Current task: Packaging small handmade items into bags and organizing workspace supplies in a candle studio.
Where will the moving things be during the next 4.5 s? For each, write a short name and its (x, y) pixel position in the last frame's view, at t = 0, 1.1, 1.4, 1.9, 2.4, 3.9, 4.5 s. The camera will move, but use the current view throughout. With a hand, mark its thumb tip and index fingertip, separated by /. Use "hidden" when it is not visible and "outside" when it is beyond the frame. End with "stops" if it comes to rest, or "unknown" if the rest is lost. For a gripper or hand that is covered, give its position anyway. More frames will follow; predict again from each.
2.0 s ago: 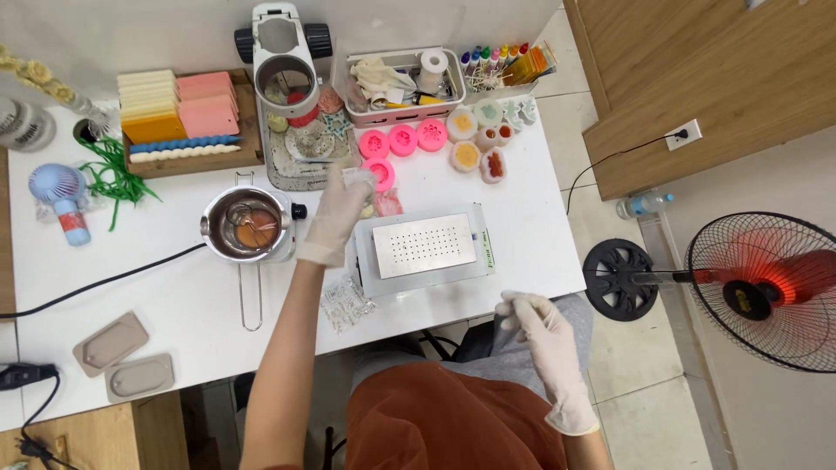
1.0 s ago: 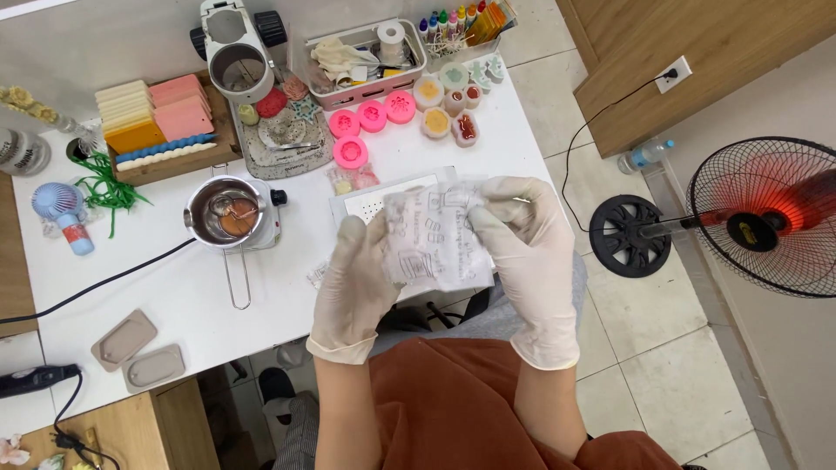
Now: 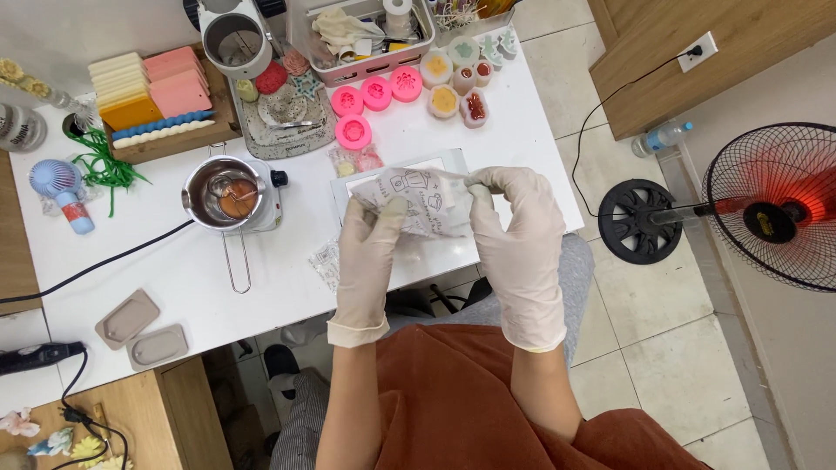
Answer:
printed clear plastic bag: (418, 202) (399, 199) (390, 200) (367, 189) (340, 189) (119, 253) (142, 193)
small beige wax ball: hidden (376, 193) (423, 206) (407, 202) (395, 198) (266, 75) (256, 93)
small beige wax ball: hidden hidden hidden hidden (326, 205) (110, 260) (114, 199)
left hand: (402, 203)/(400, 187) (375, 206)/(318, 114) (364, 195)/(302, 112) (335, 189)/(284, 123) (305, 195)/(250, 134) (74, 248)/(67, 224) (63, 191)/(97, 157)
right hand: (472, 192)/(476, 182) (433, 224)/(425, 183) (431, 221)/(429, 187) (404, 218)/(415, 179) (400, 208)/(400, 172) (268, 85)/(281, 72) (295, 100)/(298, 102)

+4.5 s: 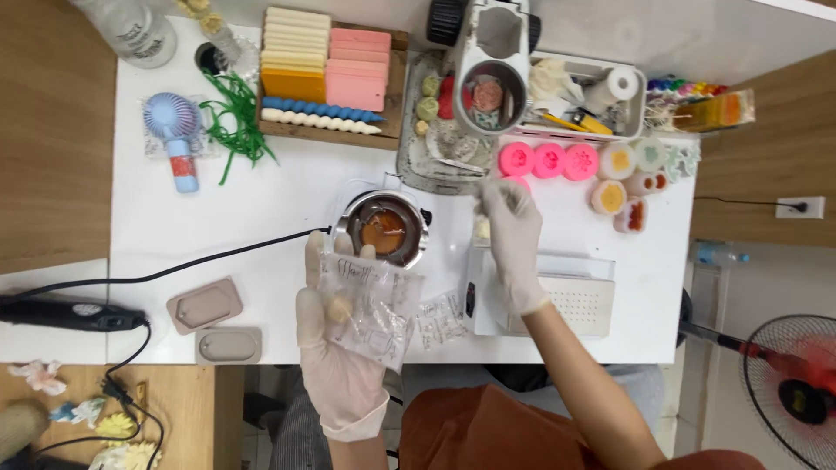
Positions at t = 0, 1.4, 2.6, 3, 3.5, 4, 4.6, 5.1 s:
printed clear plastic bag: (367, 308) (589, 404) (587, 398) (569, 394) (573, 391) (589, 393) (581, 390) (379, 405)
small beige wax ball: (338, 309) (603, 451) (602, 451) (572, 432) (569, 422) (590, 415) (567, 420) (533, 296)
left hand: (298, 300)/(317, 246) (607, 445)/(604, 361) (592, 448)/(576, 368) (555, 425)/(542, 355) (547, 409)/(537, 339) (570, 398)/(567, 338) (552, 388)/(549, 331) (325, 408)/(324, 351)
right hand: (485, 189)/(481, 187) (606, 397)/(588, 365) (588, 413)/(586, 372) (588, 409)/(585, 380) (613, 402)/(587, 364) (579, 406)/(560, 369) (564, 433)/(562, 393) (529, 307)/(529, 280)

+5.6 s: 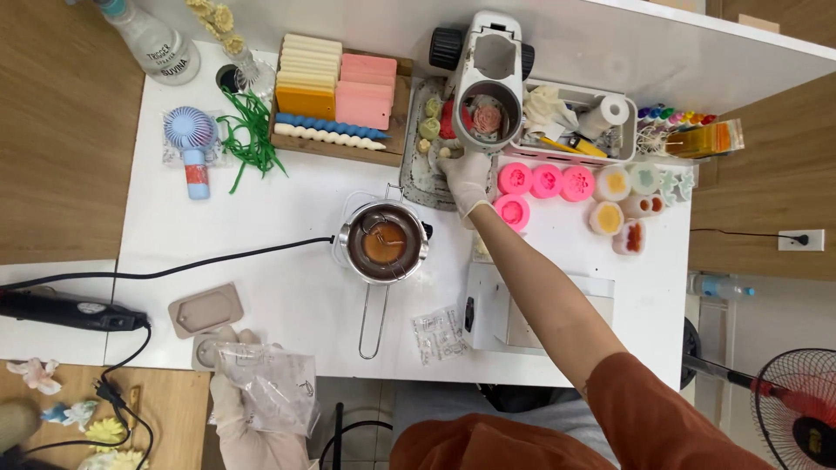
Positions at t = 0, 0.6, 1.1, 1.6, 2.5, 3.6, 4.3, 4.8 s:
printed clear plastic bag: (268, 386) (312, 350) (480, 329) (565, 353) (555, 375) (515, 365) (603, 411) (588, 435)
small beige wax ball: (444, 153) (444, 150) (464, 184) stops
left hand: (219, 377)/(227, 343) (265, 338)/(274, 304) (451, 301)/(458, 286) (554, 334)/(533, 340) (549, 387)/(541, 349) (497, 380)/(507, 341) (559, 457)/(492, 385) (594, 458)/(593, 397)
right hand: (438, 160)/(446, 150) (445, 156)/(454, 145) (527, 270)/(500, 269) (595, 302)/(587, 306) (606, 468)/(582, 377) (576, 388)/(558, 368) (618, 393)/(611, 397) (588, 394)/(572, 379)

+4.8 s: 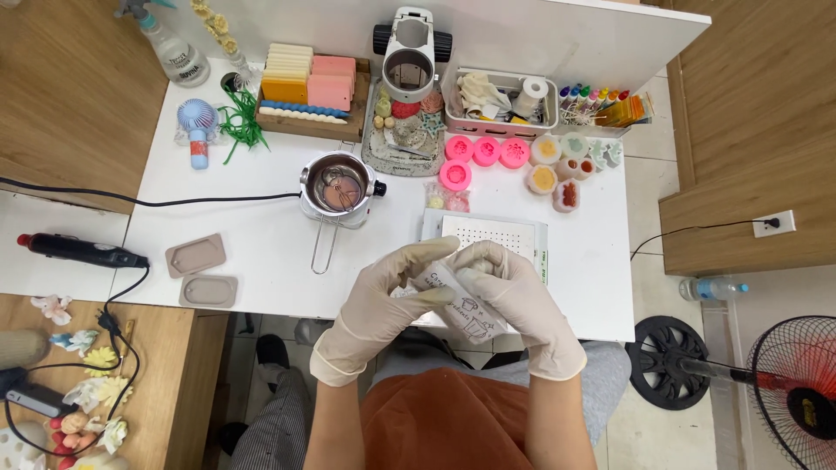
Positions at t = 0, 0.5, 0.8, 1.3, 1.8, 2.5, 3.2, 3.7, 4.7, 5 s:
printed clear plastic bag: (460, 300) (457, 288) (442, 268) (443, 322) (425, 280) (430, 312) (425, 303) (443, 317) (477, 344) (452, 320)
printed clear plastic bag: (385, 278) (385, 278) (385, 278) (385, 278) (385, 278) (385, 278) (385, 278) (398, 284) (400, 319) (412, 315)
left hand: (452, 301)/(455, 252) (437, 294)/(436, 260) (415, 284)/(408, 268) (439, 297)/(398, 231) (408, 274)/(394, 269) (423, 286)/(415, 276) (402, 282)/(397, 271) (389, 300)/(385, 284) (398, 318)/(398, 306) (426, 314)/(433, 281)
right hand: (467, 276)/(458, 267) (487, 330)/(474, 263) (470, 311)/(473, 284) (461, 303)/(457, 292) (472, 235)/(506, 160) (447, 274)/(444, 274) (451, 273)/(449, 278) (826, 148)/(772, 171) (498, 308)/(495, 310) (479, 287)/(482, 292)

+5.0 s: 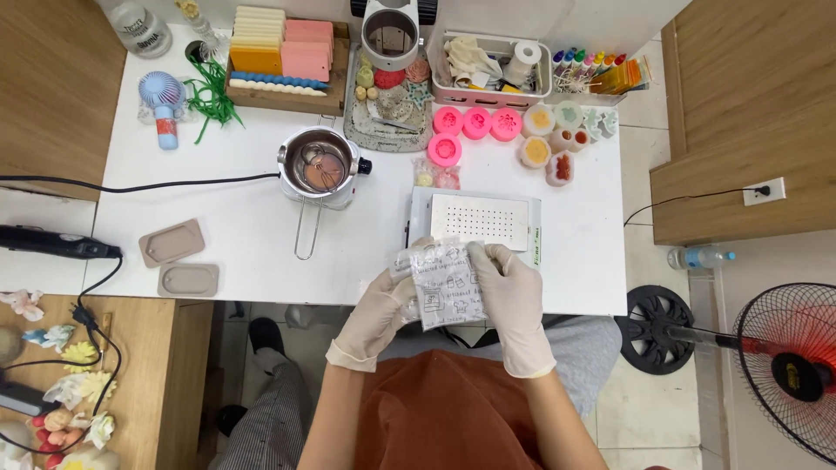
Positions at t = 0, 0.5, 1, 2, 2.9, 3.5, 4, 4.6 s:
printed clear plastic bag: (447, 285) (461, 286) (473, 288) (502, 297) (354, 278) (384, 241) (375, 247) (375, 247)
printed clear plastic bag: (406, 281) (452, 288) (468, 289) (501, 297) (354, 279) (384, 241) (380, 245) (375, 250)
printed clear plastic bag: (423, 175) (423, 175) (423, 175) (423, 175) (423, 175) (423, 175) (423, 175) (429, 146)
left hand: (420, 279)/(427, 246) (453, 274)/(454, 230) (462, 268)/(472, 228) (470, 276)/(462, 259) (335, 271)/(338, 282) (371, 235)/(363, 241) (391, 193)/(376, 195) (415, 171)/(400, 163)
right hand: (474, 250)/(478, 255) (488, 246)/(504, 242) (512, 240)/(514, 241) (525, 270)/(523, 281) (506, 284)/(502, 274) (529, 288)/(518, 285) (529, 294)/(518, 291) (562, 286)/(547, 281)

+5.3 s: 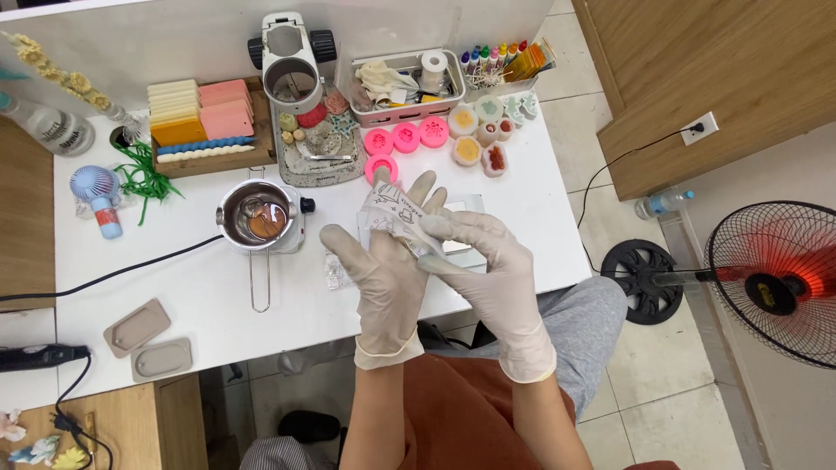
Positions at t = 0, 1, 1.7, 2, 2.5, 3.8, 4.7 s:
printed clear plastic bag: (398, 218) (416, 252) (426, 258) (425, 254) (420, 258) (228, 239) (73, 261)
pale yellow wax flower: hidden hidden (415, 229) (391, 226) (381, 236) (375, 272) (333, 129)
left hand: (336, 234)/(385, 171) (431, 257)/(427, 234) (371, 227)/(435, 200) (407, 247)/(408, 187) (409, 250)/(369, 183) (231, 254)/(253, 222) (66, 290)/(93, 269)
right hand: (426, 270)/(433, 226) (444, 244)/(449, 221) (454, 268)/(463, 249) (497, 270)/(507, 249) (489, 270)/(470, 249) (362, 286)/(365, 248) (317, 133)/(329, 120)

